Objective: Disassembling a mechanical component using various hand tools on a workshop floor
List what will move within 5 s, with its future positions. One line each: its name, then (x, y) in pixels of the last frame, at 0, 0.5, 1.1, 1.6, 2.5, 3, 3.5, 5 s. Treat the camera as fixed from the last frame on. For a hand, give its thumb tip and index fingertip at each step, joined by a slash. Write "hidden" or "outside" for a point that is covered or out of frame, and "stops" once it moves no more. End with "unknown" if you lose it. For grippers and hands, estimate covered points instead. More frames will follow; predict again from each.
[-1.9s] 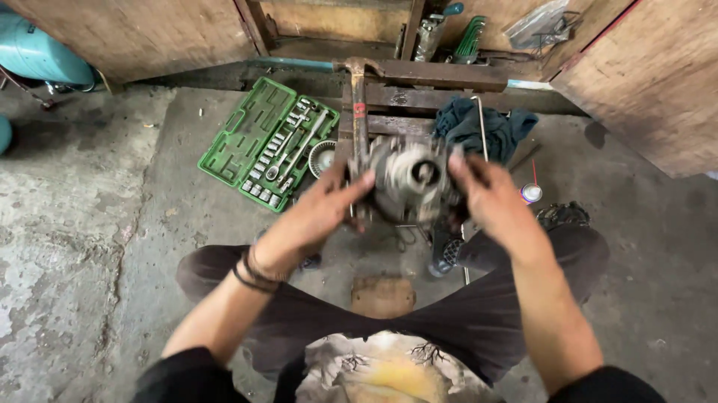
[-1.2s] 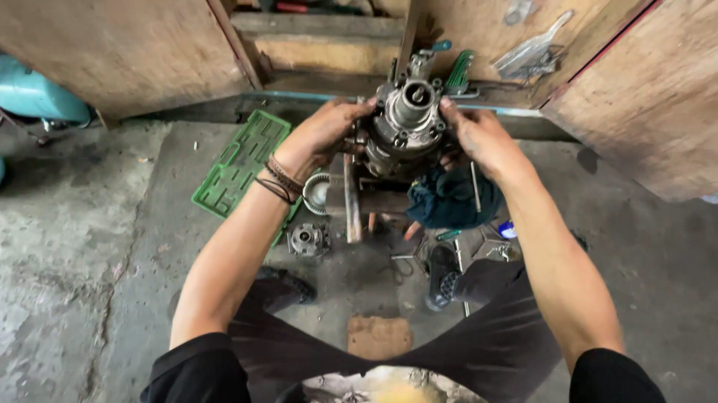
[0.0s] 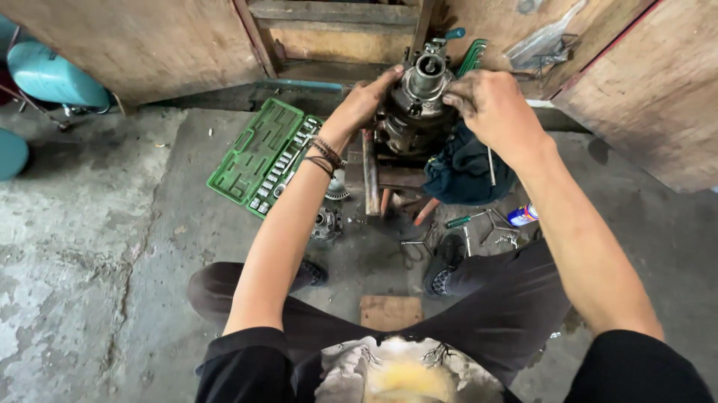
bunch of long dark bolts: (447, 98) (463, 76) (514, 21) (457, 49) (456, 16) outside (482, 92) (510, 100)
left hand: (388, 82)/(404, 66) (429, 107)/(402, 54) (424, 100)/(420, 72) (426, 101)/(428, 78) (456, 40)/(450, 16) outside (504, 21)/(497, 36) (446, 220)/(449, 210)
right hand: (453, 98)/(448, 90) (468, 54)/(472, 51) (502, 10)/(496, 5) (448, 59)/(447, 47) (457, 7)/outside outside (521, 24)/(473, 44) (489, 94)/(492, 101)

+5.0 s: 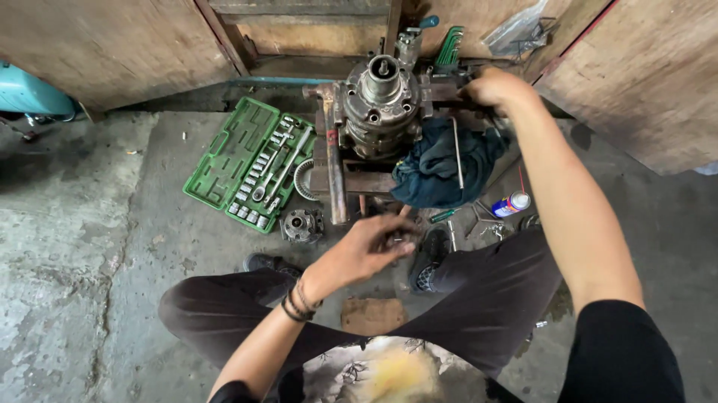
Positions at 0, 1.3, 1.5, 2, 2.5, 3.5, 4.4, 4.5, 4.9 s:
bunch of long dark bolts: (485, 98) (439, 71) (436, 70) (447, 66) (460, 62) (436, 200) (386, 219) (393, 219) (381, 225)
left hand: (412, 247)/(417, 234) (469, 167)/(472, 147) (468, 170)/(470, 149) (466, 173)/(469, 152) (460, 175)/(469, 148) (389, 209)/(409, 225) (389, 206)/(391, 202) (398, 207)/(400, 205) (380, 203)/(380, 198)
right hand: (463, 93)/(467, 100) (439, 86)/(441, 74) (430, 85)/(435, 71) (419, 85)/(427, 80) (456, 74)/(453, 59) (429, 187)/(422, 201) (388, 238)/(391, 229) (395, 236)/(394, 224) (440, 184)/(469, 168)

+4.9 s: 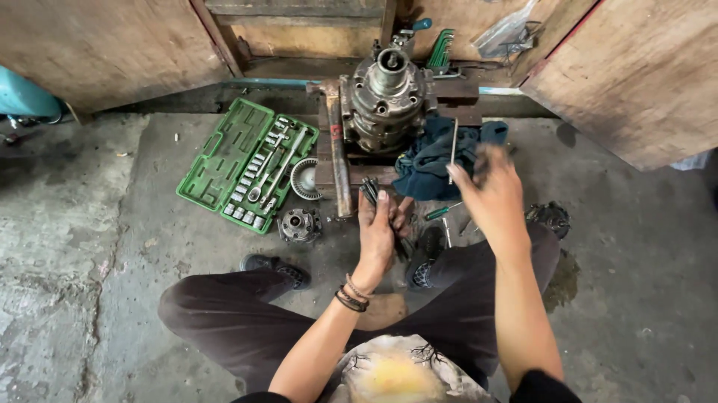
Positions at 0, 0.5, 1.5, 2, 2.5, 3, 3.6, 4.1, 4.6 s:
dark blue rag: (442, 157) (438, 151) (458, 83) (462, 101) (475, 107) stops
long silver hex key: (453, 149) (464, 124) (483, 104) (492, 94) (510, 104) (472, 98) (494, 87) (489, 89) (485, 99)
bunch of long dark bolts: (384, 215) (388, 224) (403, 216) (404, 212) (414, 214) (427, 194) (460, 93) (460, 97) (459, 115)
left hand: (382, 193)/(381, 188) (390, 198)/(394, 202) (413, 205)/(420, 194) (413, 197)/(418, 198) (423, 200)/(427, 204) (442, 185)/(447, 186) (478, 110)/(451, 74) (475, 107)/(462, 73) (501, 158)/(496, 120)
right hand: (442, 172)/(469, 157) (452, 152)/(463, 132) (497, 46)/(503, 38) (482, 116)/(483, 96) (504, 132)/(514, 111) (472, 123)/(481, 122) (489, 114)/(487, 120) (486, 117)/(485, 119) (486, 119)/(493, 119)

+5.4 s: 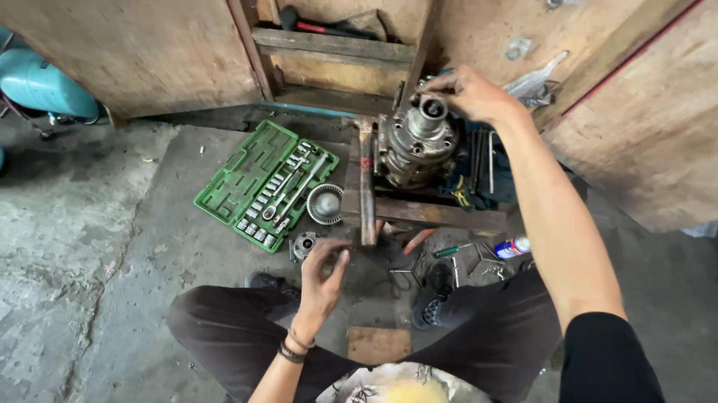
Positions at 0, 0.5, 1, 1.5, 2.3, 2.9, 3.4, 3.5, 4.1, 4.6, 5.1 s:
single long dark bolt: (420, 94) (444, 47) (499, 122) (484, 156) hidden hidden hidden hidden hidden hidden hidden
left hand: (349, 253)/(350, 243) (362, 265)/(367, 257) (368, 267)/(370, 258) (379, 268)/(384, 262) (432, 165)/(387, 96) (426, 168)/(400, 100) (421, 164)/(400, 100) (420, 165)/(397, 101) (464, 129)/(440, 83) (452, 119)/(442, 106) (453, 116)/(437, 104)
right hand: (424, 97)/(416, 91) (466, 19)/(472, 7) (501, 111)/(502, 114) (484, 139)/(495, 141) (410, 123)/(416, 98) (410, 122)/(420, 101) (413, 112)/(423, 95) (409, 110)/(419, 92) (446, 168)/(463, 106) (448, 165)/(459, 119) (448, 164)/(457, 118)

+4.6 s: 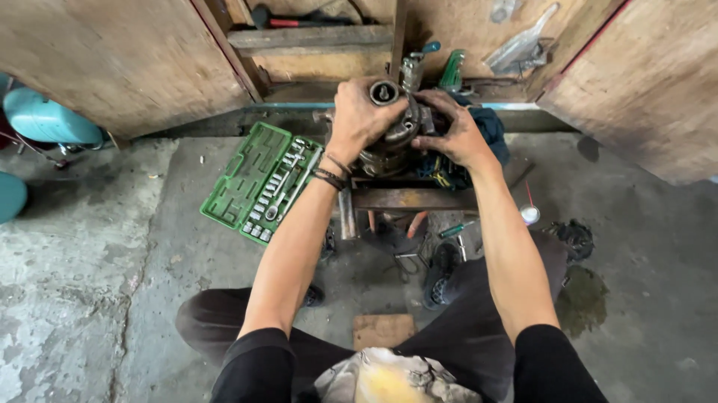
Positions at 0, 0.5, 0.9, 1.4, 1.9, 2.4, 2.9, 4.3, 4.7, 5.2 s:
claw hammer: (346, 207) (346, 207) (346, 207) (346, 207) (346, 207) (346, 207) (346, 207) (326, 164) (313, 180) (421, 134)
left hand: (404, 103)/(395, 91) (403, 99)/(389, 90) (395, 100)/(388, 90) (402, 106)/(399, 93) (392, 129)/(356, 64) (380, 161)/(354, 91) (384, 163)/(355, 104) (337, 210)/(318, 191) (336, 257)/(310, 224) (352, 236)/(339, 206)
right hand: (411, 149)/(415, 101) (410, 148)/(413, 101) (408, 148)/(411, 100) (414, 148)/(421, 100) (422, 155)/(440, 108) (418, 156)/(438, 107) (473, 163)/(488, 139) (380, 228)/(383, 206) (315, 236)/(317, 218) (395, 166)/(404, 165)

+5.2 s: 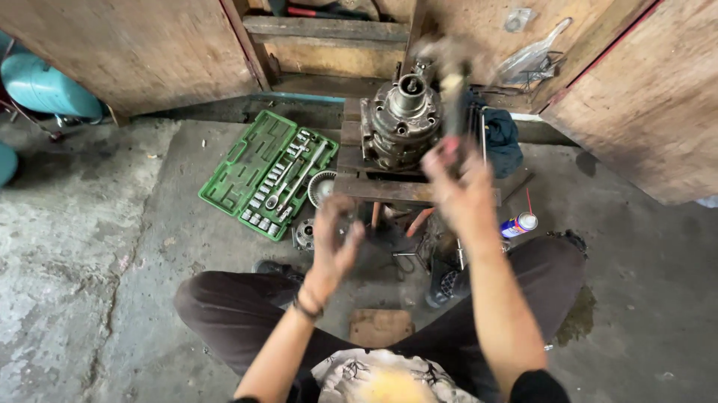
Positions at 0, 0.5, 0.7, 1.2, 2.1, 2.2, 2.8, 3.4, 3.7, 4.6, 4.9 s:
metal compressor body: (402, 123) (403, 112) (399, 112) (399, 112) (398, 119) (399, 120) (417, 122) (423, 125) (422, 126) (422, 127) (413, 127)
claw hammer: (452, 129) (459, 68) (425, 47) (420, 46) (459, 76) (459, 82) (509, 116) (494, 148) (479, 151) (498, 164) (498, 169)
left hand: (371, 227)/(359, 196) (400, 152)/(370, 92) (399, 148)/(380, 103) (392, 130)/(377, 98) (408, 126)/(377, 103) (417, 129)/(384, 107) (442, 136)/(412, 111) (444, 128)/(413, 108) (436, 107)/(416, 109) (424, 104)/(416, 105) (414, 105)/(411, 107)
right hand: (421, 160)/(430, 159) (416, 103)/(448, 83) (386, 94)/(427, 67) (390, 94)/(422, 70) (415, 99)/(437, 99) (423, 103)/(442, 103) (492, 132)/(496, 147) (485, 179)/(488, 187) (472, 182)/(477, 188) (480, 192)/(484, 195) (496, 198)/(485, 203)

